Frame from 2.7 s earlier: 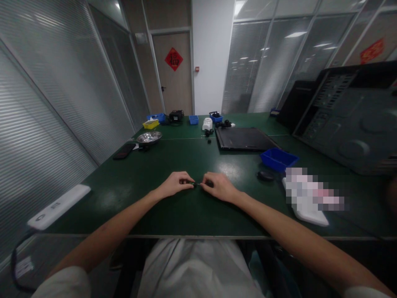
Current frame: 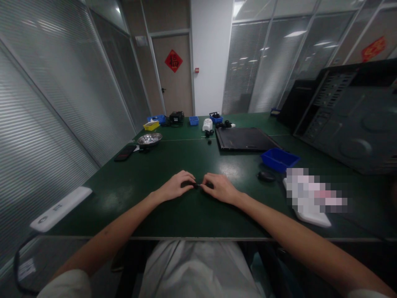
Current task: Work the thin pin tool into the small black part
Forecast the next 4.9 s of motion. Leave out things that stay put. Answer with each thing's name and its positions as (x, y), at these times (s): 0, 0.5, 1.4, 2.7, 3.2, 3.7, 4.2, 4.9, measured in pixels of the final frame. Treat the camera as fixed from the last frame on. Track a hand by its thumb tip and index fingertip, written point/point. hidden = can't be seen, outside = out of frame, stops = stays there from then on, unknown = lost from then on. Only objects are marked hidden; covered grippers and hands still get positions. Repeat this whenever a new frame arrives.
small black part: (192, 184) (131, 167) (106, 172) (105, 171) (105, 172) (183, 181) (194, 185) (195, 187)
left hand: (194, 188)/(198, 185) (133, 169)/(136, 167) (105, 172)/(106, 170) (105, 173)/(105, 171) (104, 172)/(103, 174) (181, 181)/(182, 181) (195, 188)/(197, 184) (195, 189)/(199, 187)

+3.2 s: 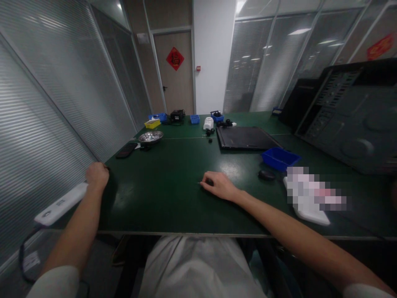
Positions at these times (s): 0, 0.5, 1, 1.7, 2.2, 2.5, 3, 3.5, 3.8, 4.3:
small black part: (107, 168) (184, 178) (195, 182) (195, 184) (195, 186) (195, 186) (190, 183) (151, 165) (109, 168) (107, 167)
left hand: (106, 168)/(105, 170) (182, 178)/(183, 178) (196, 185)/(198, 181) (196, 185)/(200, 184) (193, 180)/(196, 180) (191, 181)/(196, 182) (193, 186)/(196, 185) (150, 167)/(153, 164) (111, 169)/(110, 167) (109, 168)/(111, 167)

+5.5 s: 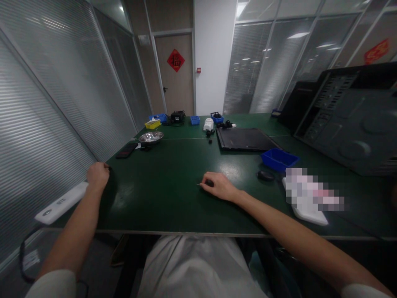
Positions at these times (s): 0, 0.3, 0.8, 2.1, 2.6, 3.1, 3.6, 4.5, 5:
small black part: (108, 167) (151, 166) (195, 181) (195, 181) (195, 182) (196, 183) (193, 181) (116, 166) (109, 167)
left hand: (108, 169)/(110, 168) (150, 167)/(151, 166) (197, 184)/(199, 181) (196, 183)/(198, 181) (198, 185)/(200, 184) (195, 180)/(196, 179) (195, 185)/(199, 181) (116, 167)/(116, 163) (110, 169)/(111, 166)

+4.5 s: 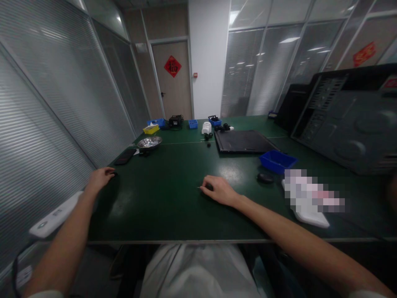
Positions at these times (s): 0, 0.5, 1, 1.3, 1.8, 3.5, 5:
small black part: (114, 174) (107, 175) (107, 175) (108, 175) (108, 175) hidden (195, 186)
left hand: (114, 175)/(114, 171) (107, 176)/(109, 174) stops

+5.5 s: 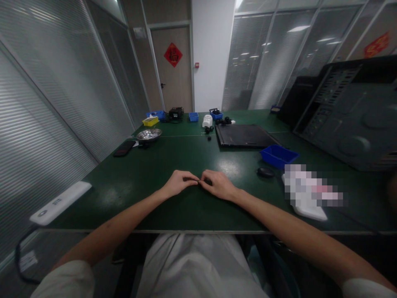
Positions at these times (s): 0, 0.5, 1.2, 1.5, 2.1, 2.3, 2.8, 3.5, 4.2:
small black part: (195, 180) (196, 183) (189, 176) (160, 163) (106, 167) (105, 167) (105, 167) (134, 160) (193, 181)
left hand: (198, 184)/(200, 182) (193, 176)/(194, 174) (192, 178)/(195, 176) (159, 166)/(162, 162) (107, 167)/(104, 165) (106, 167)/(103, 165) (105, 167)/(104, 166) (135, 162)/(136, 161) (194, 183)/(195, 177)

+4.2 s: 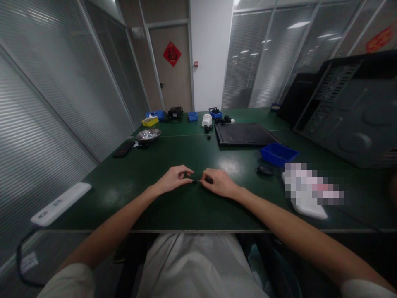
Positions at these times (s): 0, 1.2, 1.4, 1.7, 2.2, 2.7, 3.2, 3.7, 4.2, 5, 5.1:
small black part: (192, 180) (193, 181) (194, 182) (194, 183) (194, 182) (194, 183) (193, 179) (162, 164) (112, 166) (106, 167) (107, 167)
left hand: (192, 182)/(194, 176) (196, 184)/(198, 182) (197, 184)/(198, 182) (194, 178)/(194, 178) (195, 181)/(196, 181) (194, 174)/(197, 175) (196, 181)/(197, 180) (162, 167)/(165, 163) (112, 168)/(111, 165) (107, 167)/(107, 167) (106, 167)/(106, 167)

